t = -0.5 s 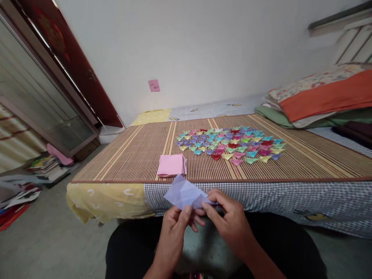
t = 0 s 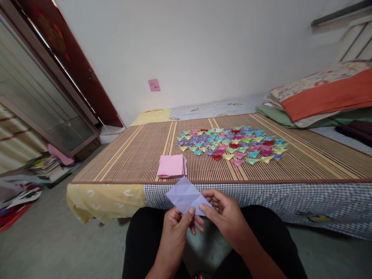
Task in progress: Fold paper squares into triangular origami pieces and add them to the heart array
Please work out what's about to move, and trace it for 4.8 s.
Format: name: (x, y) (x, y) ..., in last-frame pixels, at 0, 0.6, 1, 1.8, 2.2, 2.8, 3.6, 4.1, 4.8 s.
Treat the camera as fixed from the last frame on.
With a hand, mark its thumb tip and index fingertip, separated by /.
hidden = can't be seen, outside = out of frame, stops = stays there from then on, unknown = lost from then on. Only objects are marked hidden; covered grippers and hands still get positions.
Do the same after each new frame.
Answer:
lavender origami paper: (187, 198) (205, 205) (221, 225) (200, 196) (200, 202) (198, 197) (202, 203) (194, 202) (201, 208)
left hand: (197, 205)/(202, 220) (198, 199)/(207, 218) (207, 208)/(209, 209) (197, 197)/(202, 195) (195, 195)/(199, 198) (195, 198)/(201, 200) (207, 208)/(212, 210) (189, 195)/(190, 207) (196, 198)/(197, 210)
right hand: (199, 203)/(199, 201) (209, 199)/(208, 204) (214, 205)/(211, 208) (215, 205)/(208, 209) (219, 202)/(212, 203) (216, 206)/(211, 211) (212, 205)/(211, 201) (213, 197)/(212, 208) (204, 196)/(204, 201)

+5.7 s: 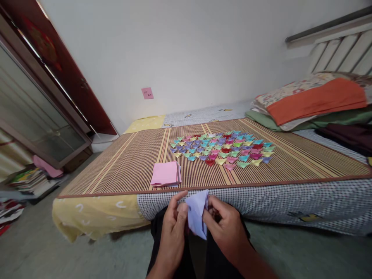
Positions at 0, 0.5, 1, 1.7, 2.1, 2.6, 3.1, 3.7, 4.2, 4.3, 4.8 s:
lavender origami paper: (197, 213) (191, 205) (199, 215) (201, 221) (198, 217) (203, 222) (195, 212) (199, 222) (196, 223) (195, 223) (198, 222)
left hand: (187, 203)/(188, 196) (196, 211)/(193, 191) (190, 213)/(196, 198) (193, 217)/(194, 203) (189, 219)/(192, 210) (201, 214)/(192, 225) (189, 202)/(188, 216) (201, 213)/(189, 222) (198, 211)/(188, 222) (199, 211)/(189, 221) (194, 209)/(192, 198)
right hand: (203, 208)/(207, 219) (199, 211)/(196, 221) (209, 208)/(199, 209) (218, 211)/(200, 211) (205, 206)/(203, 210) (200, 206)/(202, 215) (205, 204)/(212, 226) (200, 208)/(204, 218) (197, 204)/(197, 211) (197, 200)/(198, 210) (198, 197)/(199, 206)

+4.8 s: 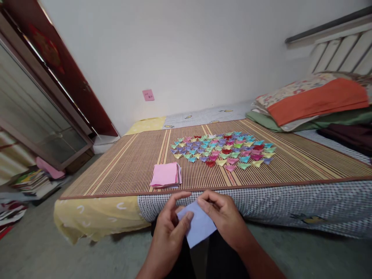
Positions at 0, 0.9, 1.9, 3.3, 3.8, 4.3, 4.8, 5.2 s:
lavender origami paper: (198, 224) (195, 217) (196, 218) (204, 232) (199, 229) (204, 237) (206, 239) (198, 230)
left hand: (193, 211)/(192, 199) (187, 216)/(192, 204) (194, 226)/(195, 206) (208, 227)/(199, 234) (203, 217)/(198, 230) (206, 229)/(199, 238) (208, 235)/(200, 242) (202, 221)/(196, 234)
right hand: (198, 199)/(198, 208) (204, 220)/(195, 210) (204, 217)/(196, 210) (204, 210)/(212, 223) (203, 220)/(212, 230) (205, 216)/(209, 222) (206, 218)/(216, 229) (205, 227)/(214, 233)

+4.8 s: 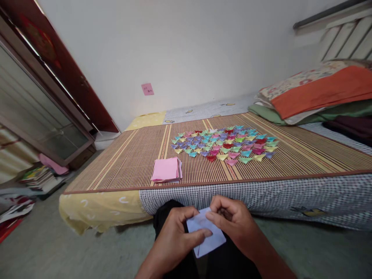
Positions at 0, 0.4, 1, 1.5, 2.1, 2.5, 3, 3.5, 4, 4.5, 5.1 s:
lavender origami paper: (206, 232) (198, 223) (198, 218) (194, 211) (195, 209) (197, 212) (207, 218) (196, 209) (195, 208) (194, 211) (201, 219)
left hand: (208, 228)/(200, 234) (202, 214)/(196, 226) (200, 209)/(199, 219) (198, 206)/(195, 210) (198, 203)/(191, 211) (199, 203)/(190, 194) (196, 208)/(198, 226) (198, 202)/(192, 213) (192, 202)/(189, 211) (194, 203)/(190, 210) (207, 215)/(197, 227)
right hand: (206, 212)/(216, 222) (205, 220)/(214, 226) (204, 210)/(211, 221) (202, 207)/(212, 218) (202, 206)/(214, 218) (201, 202)/(203, 208) (206, 198)/(211, 207) (200, 206)/(205, 210) (201, 200)/(203, 209) (206, 198)/(212, 215) (201, 202)/(205, 212)

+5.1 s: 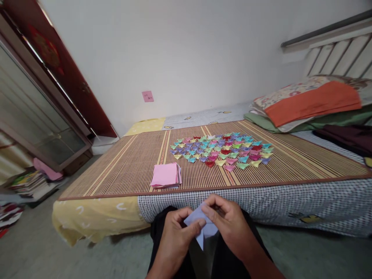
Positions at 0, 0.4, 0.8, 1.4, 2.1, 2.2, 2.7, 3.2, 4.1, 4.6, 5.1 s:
lavender origami paper: (202, 223) (207, 221) (201, 225) (194, 210) (197, 204) (198, 204) (196, 205) (198, 207) (197, 212) (197, 212) (198, 215)
left hand: (207, 219)/(197, 231) (196, 211)/(202, 223) (207, 219)/(203, 224) (193, 205)/(193, 199) (202, 211)/(202, 207) (204, 213)/(202, 211) (202, 211)/(196, 207) (197, 208)/(196, 210) (201, 213)/(201, 223) (200, 215)/(200, 228) (195, 221)/(198, 230)
right hand: (201, 205)/(205, 216) (206, 203)/(210, 212) (198, 211)/(204, 216) (197, 217)/(201, 217) (201, 209)/(201, 213) (201, 208)/(201, 212) (199, 209)/(200, 216) (204, 206)/(204, 211) (202, 208)/(202, 214) (202, 208)/(205, 217) (202, 213)/(205, 222)

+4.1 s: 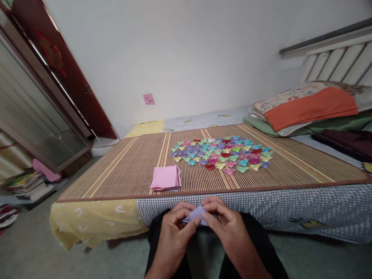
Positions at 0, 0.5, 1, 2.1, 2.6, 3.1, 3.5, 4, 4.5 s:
lavender origami paper: (197, 215) (197, 216) (198, 219) (198, 217) (198, 220) (201, 218) (197, 221) (192, 214) (189, 214)
left hand: (201, 217)/(201, 227) (200, 219)/(199, 232) (195, 225)/(198, 234) (196, 220)/(195, 231) (197, 220)/(192, 221) (198, 218)/(202, 229) (205, 224)/(199, 235) (194, 216)/(192, 226) (191, 215)/(187, 228)
right hand: (202, 212)/(202, 218) (202, 212)/(205, 222) (202, 217)/(205, 226) (203, 213)/(206, 222) (204, 213)/(212, 220) (207, 209)/(213, 211) (203, 213)/(208, 214) (197, 218)/(203, 231) (208, 211)/(204, 209)

